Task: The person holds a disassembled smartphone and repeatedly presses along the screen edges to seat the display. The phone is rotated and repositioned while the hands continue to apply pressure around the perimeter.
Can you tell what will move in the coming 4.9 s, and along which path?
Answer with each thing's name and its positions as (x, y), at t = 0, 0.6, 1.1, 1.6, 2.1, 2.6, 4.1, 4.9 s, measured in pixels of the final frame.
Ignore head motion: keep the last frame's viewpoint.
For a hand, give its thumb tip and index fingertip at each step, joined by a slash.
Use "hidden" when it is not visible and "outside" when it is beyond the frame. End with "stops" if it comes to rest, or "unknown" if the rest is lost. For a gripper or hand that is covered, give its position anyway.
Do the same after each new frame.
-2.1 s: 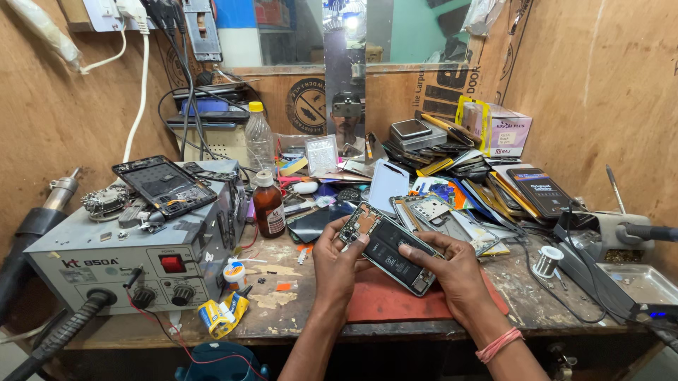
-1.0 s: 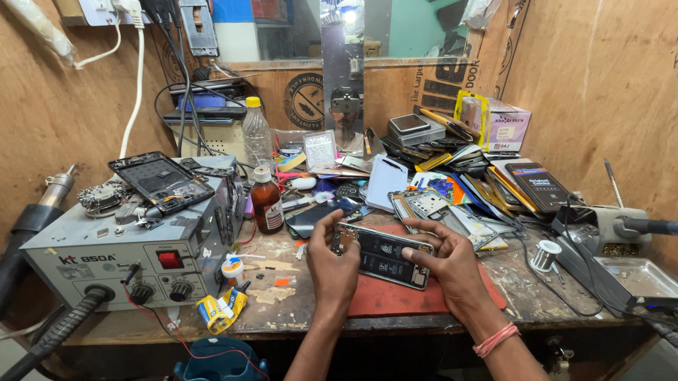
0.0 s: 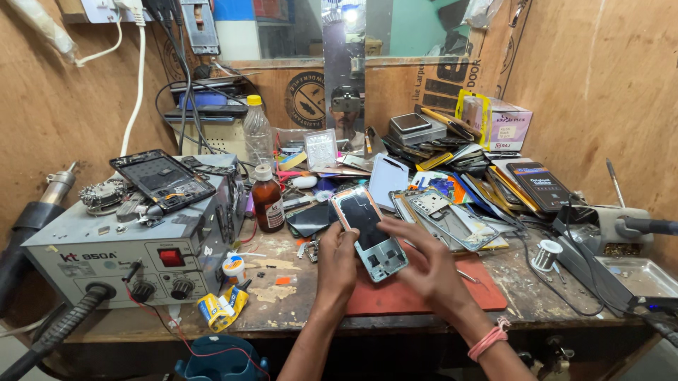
disassembled smartphone frame: (369, 233) (368, 236) (375, 238) (389, 233) (391, 233) (391, 234) (387, 226) (384, 226)
left hand: (355, 228)/(366, 229) (350, 227)/(365, 230) (344, 225)/(368, 222) (361, 237)/(366, 226) (292, 245)/(291, 247) (296, 244)/(294, 243) (397, 226)/(369, 176) (390, 222)/(383, 218)
right hand: (410, 272)/(384, 227) (429, 238)/(420, 233) (395, 256)/(393, 248) (409, 243)/(405, 242) (411, 241)/(406, 241) (411, 241)/(405, 241) (428, 224)/(429, 215) (413, 238)/(414, 228)

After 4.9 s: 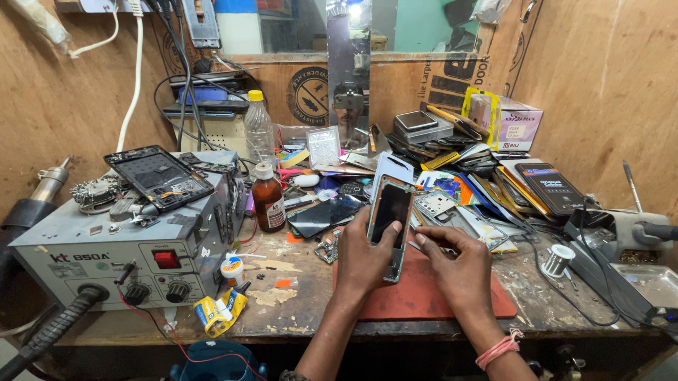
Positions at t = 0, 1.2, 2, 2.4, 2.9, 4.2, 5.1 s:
small thin metal blade: (414, 230) (407, 239) (407, 241) (404, 246) (400, 258) (400, 252) (409, 250)
right hand: (419, 240)/(420, 231) (414, 246)/(412, 236) (413, 245)/(410, 234) (412, 249)/(407, 238) (411, 266)/(406, 256) (411, 258)/(407, 248) (413, 253)/(415, 250)

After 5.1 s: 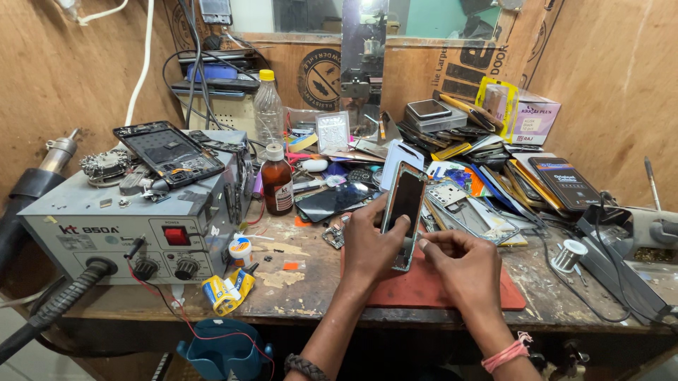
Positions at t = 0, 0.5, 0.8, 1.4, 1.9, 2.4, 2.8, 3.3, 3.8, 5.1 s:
left hand: (404, 217)/(404, 199) (399, 214)/(388, 206) (401, 216)/(391, 203) (405, 217)/(393, 204) (404, 216)/(395, 203) (403, 215)/(395, 202) (403, 215)/(396, 200) (405, 218)/(396, 203) stops
right hand: (425, 242)/(427, 239) (419, 230)/(420, 220) (425, 226)/(424, 222) (420, 231)/(423, 223) (420, 232)/(422, 223) (418, 239)/(422, 230) (420, 240)/(425, 233) (420, 234)/(425, 227) (419, 231)/(424, 224) (418, 227)/(422, 220)

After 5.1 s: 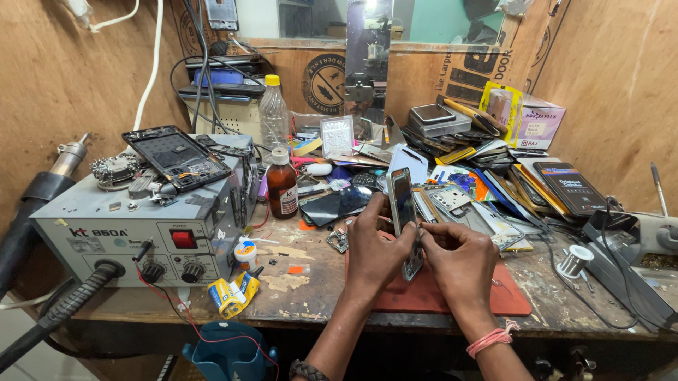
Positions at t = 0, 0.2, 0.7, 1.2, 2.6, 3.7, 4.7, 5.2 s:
disassembled smartphone frame: (406, 222) (405, 223) (405, 223) (399, 227) (407, 212) (413, 209) (406, 205) (407, 209)
left hand: (412, 221)/(403, 210) (412, 221)/(404, 210) (411, 223)/(401, 210) (403, 221)/(403, 222) (378, 207)/(389, 204) (369, 195)/(402, 197) (365, 193)/(393, 201) (364, 196)/(395, 199)
right hand: (424, 230)/(428, 224) (422, 231)/(428, 224) (421, 238)/(428, 232) (432, 240)/(431, 236) (406, 245)/(407, 236) (402, 234)/(403, 223) (390, 218)/(391, 207) (403, 240)/(404, 231)

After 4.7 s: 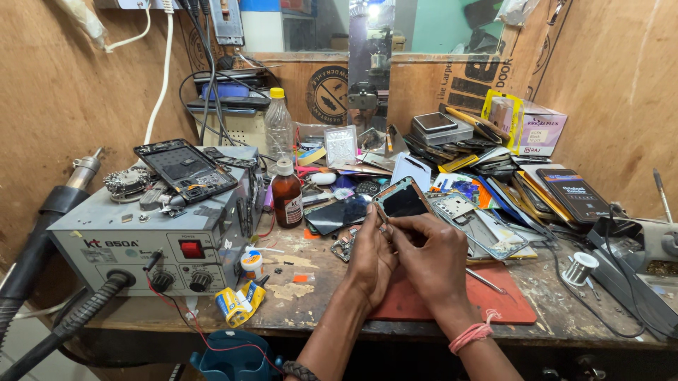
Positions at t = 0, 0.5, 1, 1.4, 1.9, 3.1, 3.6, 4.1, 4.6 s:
disassembled smartphone frame: (409, 215) (410, 219) (415, 224) (415, 226) (408, 226) (387, 245) stops
small thin metal blade: hidden hidden hidden hidden hidden (448, 258) (426, 248) (421, 261) (418, 262)
left hand: (369, 203)/(396, 211) (367, 207)/(399, 209) (386, 208)/(401, 204) (386, 209)/(400, 205) (401, 221)/(403, 216) (383, 239)/(369, 228) (387, 238)/(371, 234) (383, 235)/(371, 228) (391, 244)/(374, 226)
right hand: (394, 228)/(394, 217) (406, 250)/(407, 240) (415, 264)/(417, 255) (420, 270)/(424, 261) (437, 264)/(438, 255) (453, 261)/(455, 260) (428, 253)/(437, 252) (431, 264)/(436, 254) (428, 259)/(436, 257)

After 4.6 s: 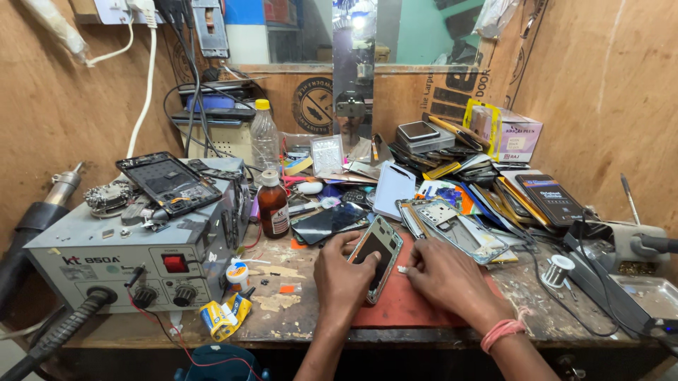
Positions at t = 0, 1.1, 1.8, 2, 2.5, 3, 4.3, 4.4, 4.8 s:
left hand: (375, 253)/(359, 236) (388, 264)/(380, 232) (385, 263)/(368, 237) stops
right hand: (412, 267)/(420, 264) (417, 252)/(416, 247) (412, 258)/(412, 250) stops

